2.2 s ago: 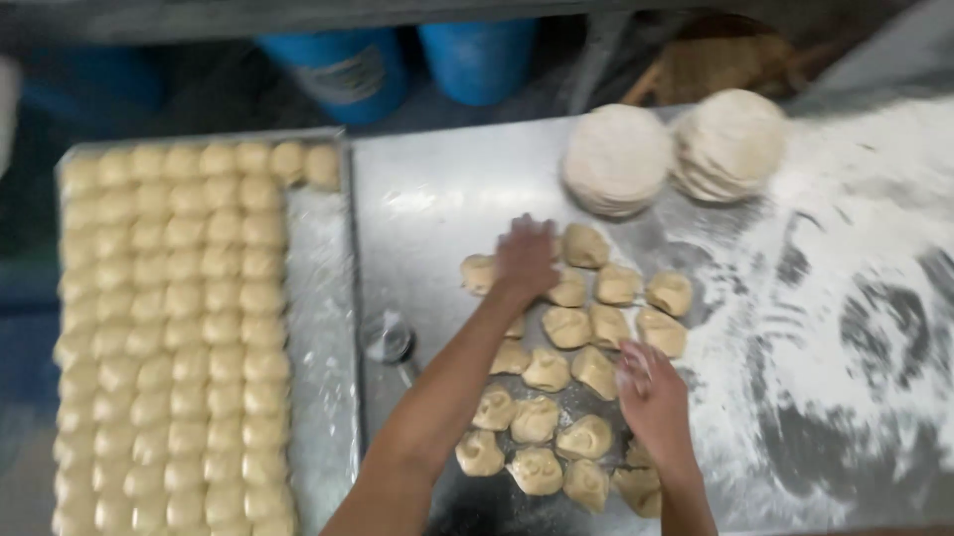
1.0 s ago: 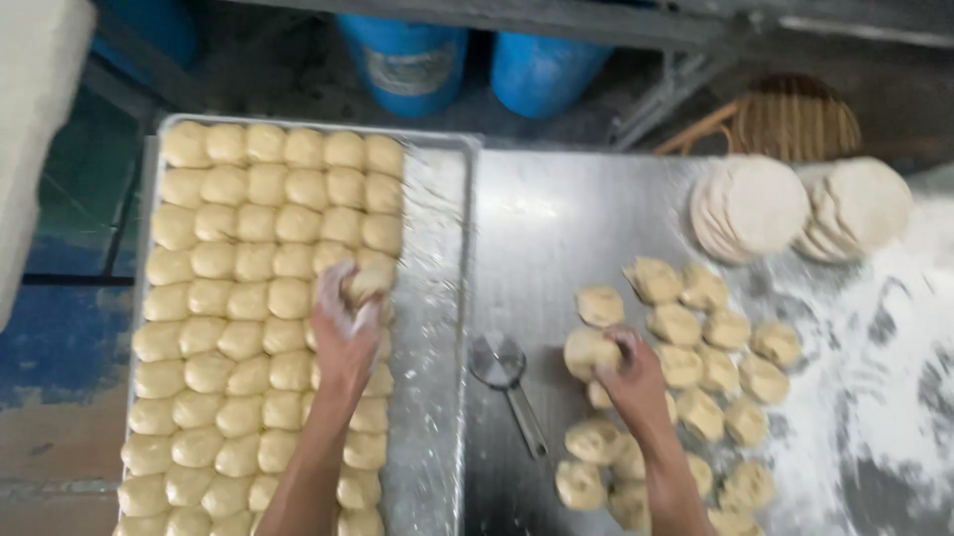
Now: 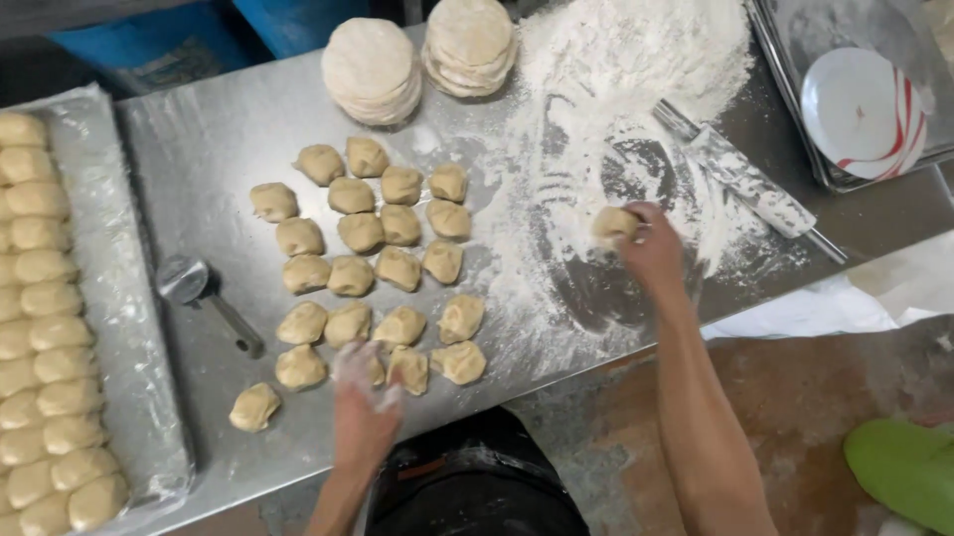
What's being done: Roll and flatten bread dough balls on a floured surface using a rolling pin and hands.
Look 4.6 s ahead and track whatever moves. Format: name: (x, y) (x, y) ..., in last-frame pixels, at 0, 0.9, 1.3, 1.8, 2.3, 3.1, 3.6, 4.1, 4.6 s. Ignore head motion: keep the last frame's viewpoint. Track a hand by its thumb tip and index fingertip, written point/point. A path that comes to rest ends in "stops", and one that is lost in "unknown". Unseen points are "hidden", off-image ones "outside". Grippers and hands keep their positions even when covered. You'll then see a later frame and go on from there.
steel rolling pin: (750, 182) (750, 182) (695, 148) (670, 156) (681, 156) stops
piece of bread dough: (614, 225) (545, 207) (528, 227) (528, 227) (533, 219) (530, 219) (530, 234) (545, 211) (539, 220)
left hand: (394, 370)/(376, 343) (595, 196)/(577, 186) (605, 299)/(560, 286) (591, 117)/(569, 86) (573, 209)/(554, 198) (515, 241)/(501, 223) (533, 241)/(506, 230) (588, 219)/(567, 189) (551, 215)/(520, 200)
right hand: (612, 242)/(623, 213) (724, 265)/(714, 243) (744, 196)/(739, 175) (690, 197)/(715, 173) (694, 195)/(723, 175) (554, 228)/(555, 191) (563, 236)/(542, 207) (600, 149)/(590, 123) (556, 213)/(533, 186)

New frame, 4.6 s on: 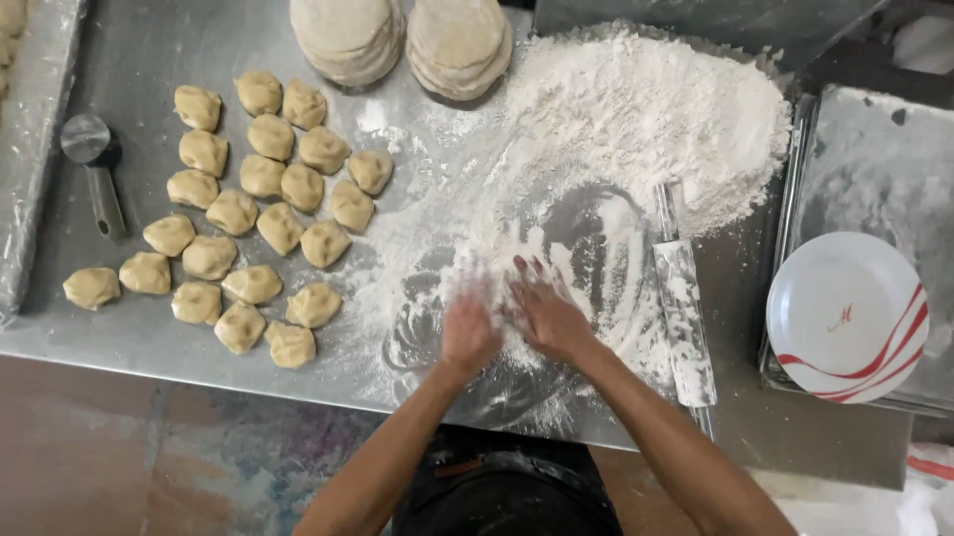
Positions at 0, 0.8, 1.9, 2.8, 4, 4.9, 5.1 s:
steel rolling pin: (684, 320) (699, 331) (534, 268) (553, 210) (530, 298) (665, 303) (668, 292)
piece of bread dough: (507, 295) (542, 309) (532, 264) (532, 264) (532, 264) (549, 281) (548, 285)
left hand: (504, 302)/(489, 268) (530, 303)/(527, 277) (428, 253)/(428, 256) (419, 174)/(408, 150) (421, 229)/(426, 223) (525, 267)/(524, 241) (535, 271)/(530, 278)
right hand: (506, 305)/(506, 263) (702, 401)/(733, 407) (646, 270)/(650, 267) (674, 217)/(672, 231) (642, 303)/(637, 303) (741, 379)/(742, 380) (683, 329)/(695, 296)

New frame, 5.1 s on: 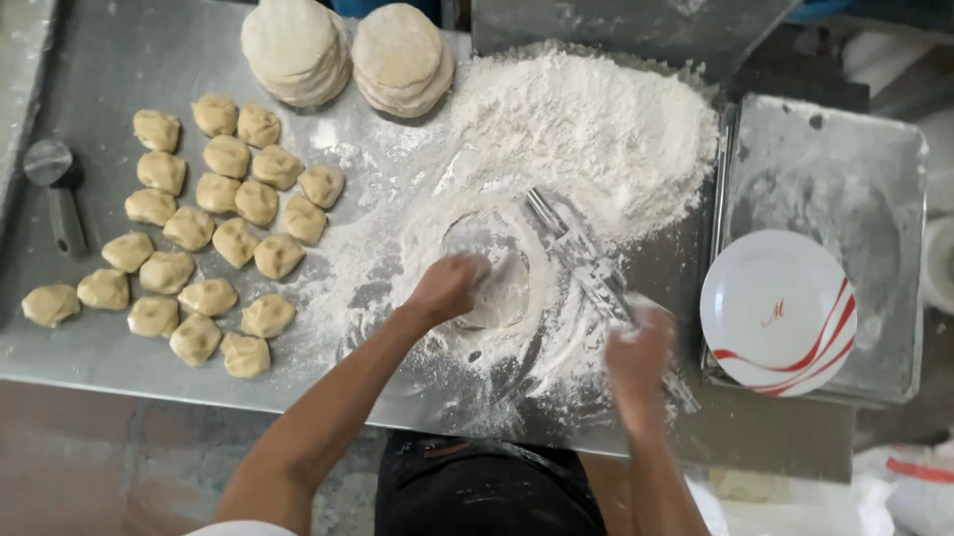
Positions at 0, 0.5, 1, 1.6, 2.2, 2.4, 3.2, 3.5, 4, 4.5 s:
steel rolling pin: (608, 295) (601, 295) (601, 295) (617, 280) (614, 291) (612, 298) (628, 308) (625, 300) (604, 293) (485, 272)
piece of bread dough: (495, 289) (457, 250) (377, 173) (374, 145) stops
piece of bread dough: (322, 185) (322, 185) (305, 175) (470, 252) (480, 267) (480, 267) (452, 280) (468, 276) (466, 295) (472, 282)
left hand: (483, 276)/(479, 282) (432, 261)/(435, 244) (343, 205)/(331, 176) (484, 272)/(486, 243) (467, 274)/(444, 247) (511, 339)/(477, 307) (475, 283)/(449, 252) (478, 299)/(467, 260) (457, 310)/(463, 275) (380, 231)/(379, 231)
right hand: (620, 329)/(630, 297) (488, 249)/(481, 240) (369, 143)/(371, 137) (588, 280)/(594, 260) (642, 351)/(644, 331) (666, 353)/(664, 337) (640, 371)/(674, 353) (657, 391)/(678, 377) (660, 375)/(648, 391) (594, 250)/(596, 242)

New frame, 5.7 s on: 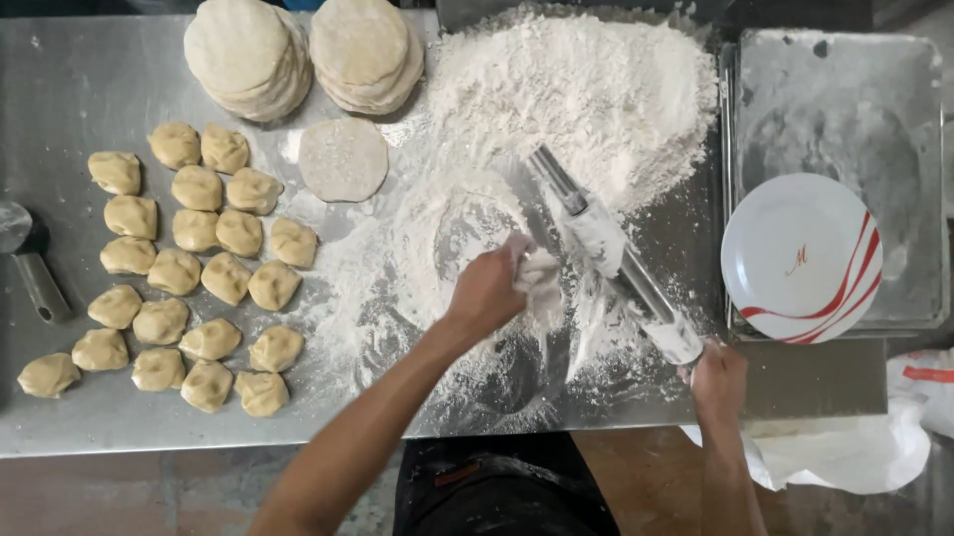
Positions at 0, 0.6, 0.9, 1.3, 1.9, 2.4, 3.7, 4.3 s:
steel rolling pin: (632, 283) (493, 311) (497, 259) (496, 246) (622, 255) (619, 263) stops
piece of bread dough: (534, 283) (500, 286) (500, 286) (500, 286) (504, 276) (365, 166) (346, 142) (346, 142)
piece of bread dough: (294, 243) (294, 243) (294, 243) (294, 243) (294, 243) (294, 243) (458, 256) (480, 278)
left hand: (547, 283)/(527, 255) (362, 267)/(374, 258) (389, 241)/(382, 240) (384, 212)/(378, 201) (505, 259)/(478, 242) (342, 164)/(318, 154) (481, 247)/(464, 244) (484, 311)/(447, 277)
right hand: (711, 339)/(688, 347) (599, 304)/(595, 320) (604, 261)/(603, 272) (600, 239)/(599, 250) (681, 331)/(675, 335) stops

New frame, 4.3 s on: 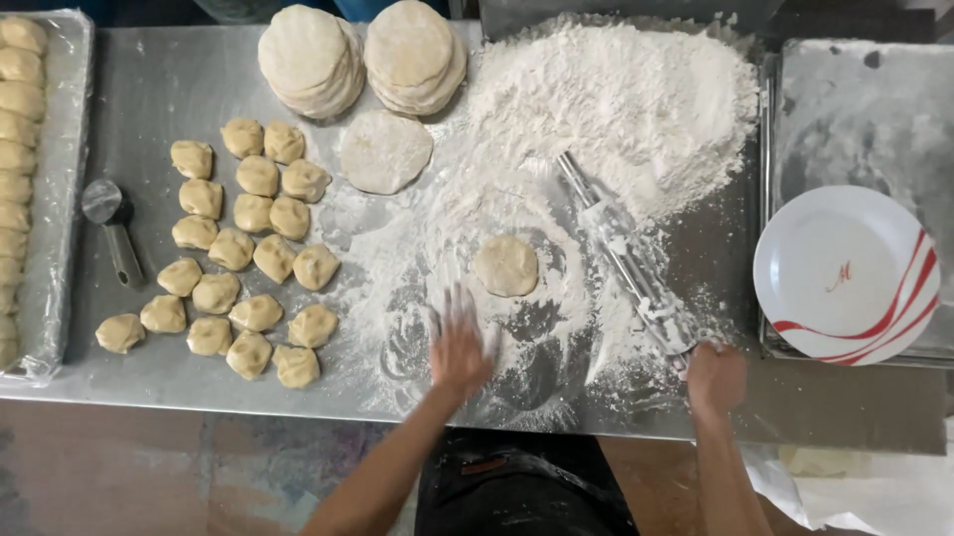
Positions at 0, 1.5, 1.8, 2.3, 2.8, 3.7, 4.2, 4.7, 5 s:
steel rolling pin: (638, 278) (557, 278) (500, 314) (500, 301) (615, 241) (504, 313) (509, 321) (603, 261) (630, 267)
piece of bread dough: (505, 265) (505, 265) (505, 265) (505, 265) (500, 273) (487, 278) (487, 278) (487, 278) (496, 277)
left hand: (498, 316)/(464, 280) (433, 251)/(399, 237) (391, 285)/(393, 277) (394, 274)/(400, 272) (498, 254)/(489, 232) (387, 294)/(395, 291) (392, 301)/(398, 301) (454, 253)/(442, 227) (507, 260)/(478, 240)
right hand: (704, 343)/(699, 350) (655, 327)/(650, 344) (612, 279)/(611, 282) (605, 261)/(604, 286) (699, 289)/(690, 287) (614, 276)/(614, 263) (609, 269)/(608, 264) (690, 302)/(678, 298) (701, 338)/(700, 338)

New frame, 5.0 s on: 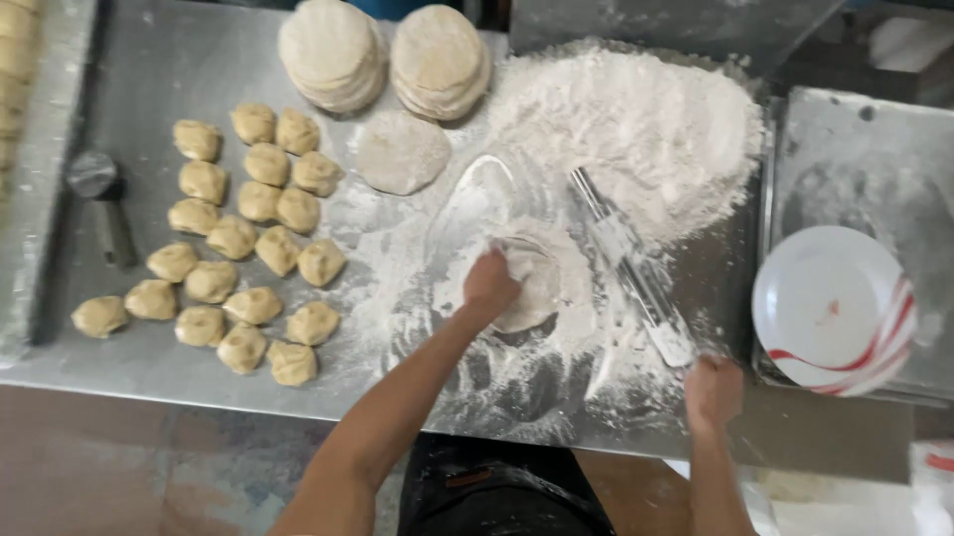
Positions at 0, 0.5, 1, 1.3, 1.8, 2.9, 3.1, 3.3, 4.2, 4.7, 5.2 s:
steel rolling pin: (641, 289) (635, 297) (646, 289) (629, 287) (638, 292) (653, 280) (647, 285) (645, 290) (528, 286) (519, 302) (669, 333)
piece of bread dough: (522, 286) (403, 160) (404, 145) stops
piece of bread dough: (320, 262) (320, 262) (328, 245) (319, 261) (534, 267) (535, 273) (531, 281) (536, 278) (524, 275) (524, 275) (532, 310)
left hand: (526, 272)/(499, 251) (398, 187)/(392, 169) (348, 252)/(324, 235) (341, 275)/(330, 252) (565, 265)/(545, 223) (586, 220)/(575, 199) (551, 284)/(546, 267) (545, 280)/(537, 267) (415, 257)/(417, 254) (410, 265)/(410, 259) (535, 294)/(534, 271)
right hand: (706, 361)/(704, 361) (704, 353)/(707, 358) (704, 350)/(710, 354) (701, 348)/(704, 350) (709, 355)/(713, 360) (719, 351)/(718, 358) (717, 351)/(714, 357) (716, 351)/(712, 357) (635, 266)/(629, 278) (618, 281)/(613, 283) (732, 400)/(724, 403)

